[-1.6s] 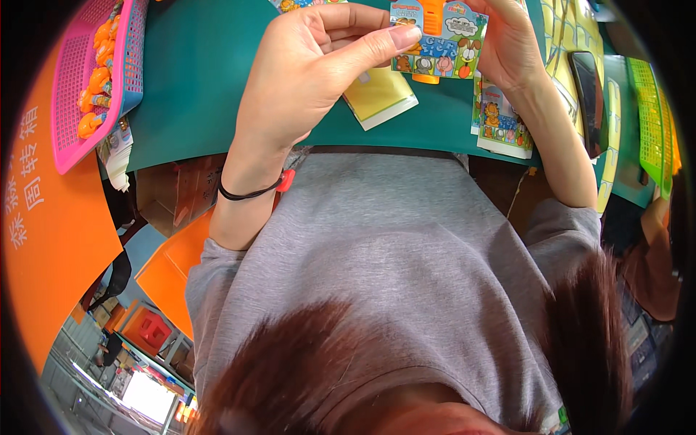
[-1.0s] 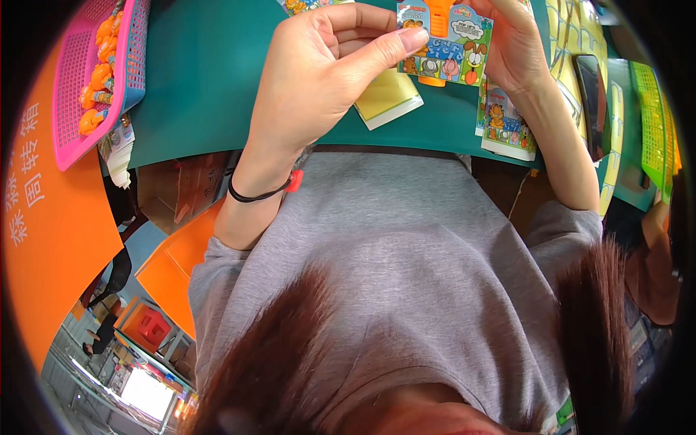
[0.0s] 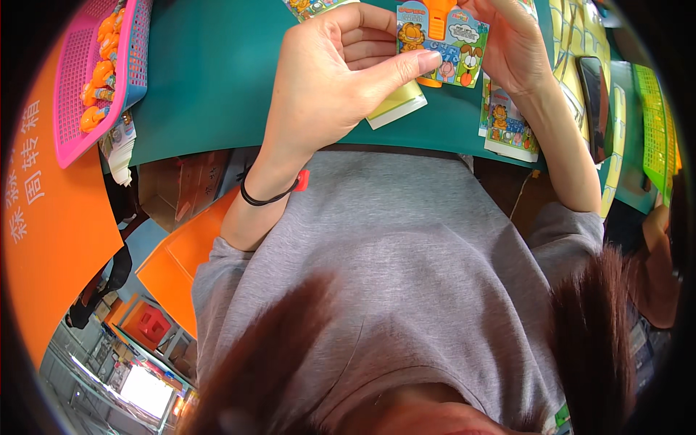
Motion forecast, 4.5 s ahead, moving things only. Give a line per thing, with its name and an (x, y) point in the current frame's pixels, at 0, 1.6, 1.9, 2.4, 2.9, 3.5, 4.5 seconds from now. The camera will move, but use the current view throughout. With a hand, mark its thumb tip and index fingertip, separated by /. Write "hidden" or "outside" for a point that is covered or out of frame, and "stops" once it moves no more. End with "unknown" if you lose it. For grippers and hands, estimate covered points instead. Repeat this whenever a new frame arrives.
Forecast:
orange cat-head toy stick: (437, 26) (394, 10) (386, 24) (389, 12) (403, 28) (94, 72) hidden
sticker strip with yellow backing: (396, 102) (396, 102) (396, 102) (396, 102) (396, 102) (396, 102) (347, 29)
Garfield cartoon sticker: (442, 52) (363, 3) (357, 11) (354, 9) (382, 30) (93, 71) hidden
left hand: (433, 84)/(429, 34) (336, 20)/(325, 18) outside (350, 22)/outside (359, 52)/(369, 15) (109, 75)/(105, 59) (341, 77)/(331, 47)
right hand: outside (446, 8)/outside (444, 4)/(398, 14) (448, 0)/outside outside/(411, 16) (403, 144)/(361, 51) (323, 8)/outside

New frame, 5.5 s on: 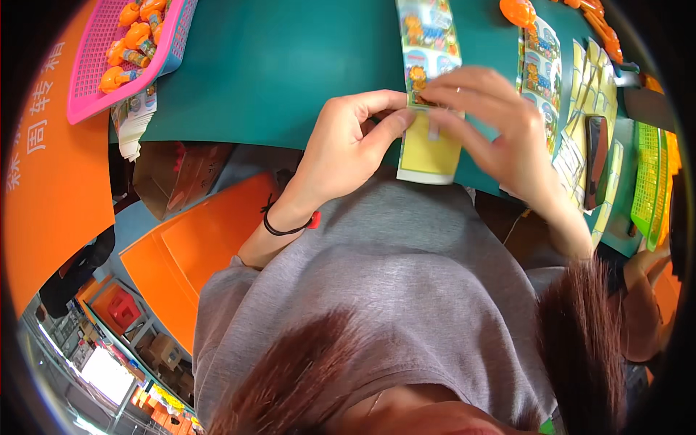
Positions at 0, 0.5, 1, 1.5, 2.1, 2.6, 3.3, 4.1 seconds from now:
orange cat-head toy stick: (518, 11) (518, 11) (518, 11) (518, 11) (524, 7) (502, 49) (494, 70) (496, 78)
sticker strip with yellow backing: (432, 82) (439, 89) (448, 91) (448, 75) (448, 81) stops
Garfield cartoon sticker: (431, 83) (436, 87) (442, 83) (513, 42) outside (437, 10) (488, 105) (492, 100)
Garfield cartoon sticker: (427, 30) (436, 44) (452, 50) (455, 33) stops
left hand: (413, 116)/(420, 112) (427, 124)/(430, 115) (423, 135)/(423, 106) (455, 130)/(456, 120) (415, 55)/outside (463, 73)/(416, 16) (474, 97)/(464, 82) (470, 87)/(464, 75)
right hand: (449, 106)/(440, 82) (449, 114)/(445, 99) (451, 89)/(449, 88) (531, 81)/(540, 67) (506, 24)/outside (547, 52)/(512, 20) (530, 33)/(483, 12) (535, 36)/(484, 18)

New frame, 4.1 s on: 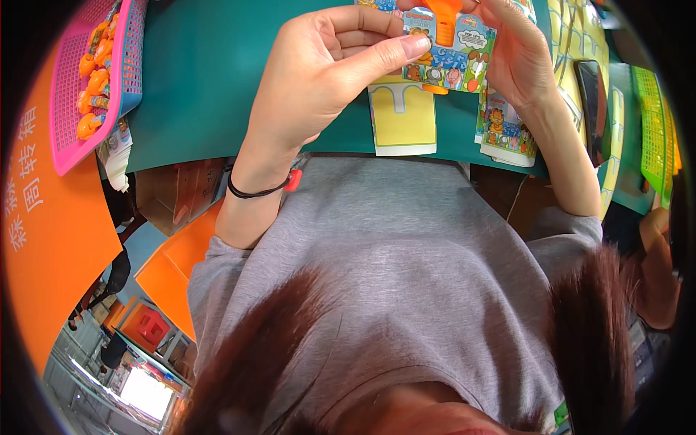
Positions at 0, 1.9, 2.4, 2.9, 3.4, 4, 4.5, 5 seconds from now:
orange cat-head toy stick: (445, 30) (426, 2) (411, 8) (387, 9) (417, 18) (415, 22) (392, 47) hidden
sticker strip with yellow backing: (400, 96) (400, 96) (400, 96) (400, 96) (400, 96) (400, 96) (400, 96) (403, 36)
Garfield cartoon sticker: (447, 57) (387, 12) (385, 3) (363, 5) (380, 15) (395, 22) (368, 54) hidden
left hand: (412, 47)/(409, 37) (417, 27)/outside (358, 21)/(339, 25) (367, 18)/outside (346, 38)/outside (363, 31)/(373, 10) (337, 58)/(338, 38) (228, 21)/(213, 10)
right hand: outside (449, 33)/outside (454, 24)/outside (437, 1)/(400, 17) outside outside/(421, 26) (428, 14)/(405, 39) outside

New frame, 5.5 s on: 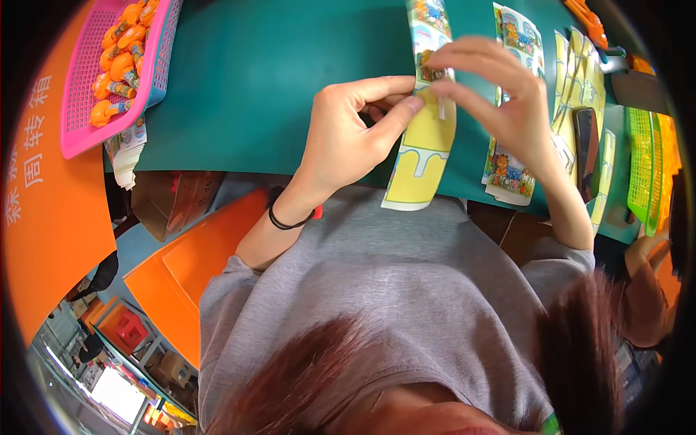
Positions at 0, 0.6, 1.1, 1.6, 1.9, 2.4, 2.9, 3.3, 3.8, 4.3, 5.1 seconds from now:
orange cat-head toy stick: hidden hidden hidden hidden hidden hidden hidden hidden outside (433, 19) (476, 75)
sticker strip with yellow backing: (433, 103) (430, 111) (429, 110) (431, 105) (430, 108) (411, 104) (415, 100) (411, 103) (417, 145) stops
Garfield cartoon sticker: (433, 63) (428, 70) (423, 67) (413, 61) (411, 66) (399, 64) (410, 70) (528, 5) (319, 17) outside (459, 129)
left hand: (418, 102)/(423, 86) (418, 115)/(423, 93) (418, 112)/(424, 96) (423, 113)/(426, 95) (418, 114)/(421, 98) (395, 116)/(396, 99) (427, 145)/(433, 118) (425, 137)/(424, 111) (318, 44)/(321, 45) (396, 64)/outside (429, 118)/(426, 106)
right hand: (452, 67)/(450, 34) (444, 94)/(439, 80) (443, 93)/(438, 79) (447, 86)/(439, 78) (444, 83)/(433, 71) (416, 78)/(414, 68) (412, 60)/(412, 58) (523, 7)/outside (425, 16)/outside (528, 82)/(501, 10) (551, 77)/(500, 29)

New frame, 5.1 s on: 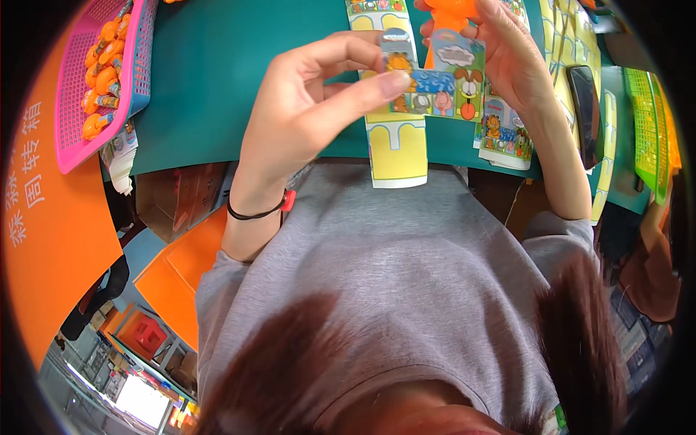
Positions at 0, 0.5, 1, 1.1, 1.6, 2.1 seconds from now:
orange cat-head toy stick: (446, 27) (439, 47) (438, 49) (439, 51) (442, 53) (436, 55)
left hand: (401, 78)/(398, 68) (414, 78)/(410, 69) (410, 77)/(406, 66) (410, 77)/(406, 66) (416, 78)/(408, 68) (417, 92)/(403, 70)
right hand: (534, 26)/outside outside outside outside outside (454, 1)/outside

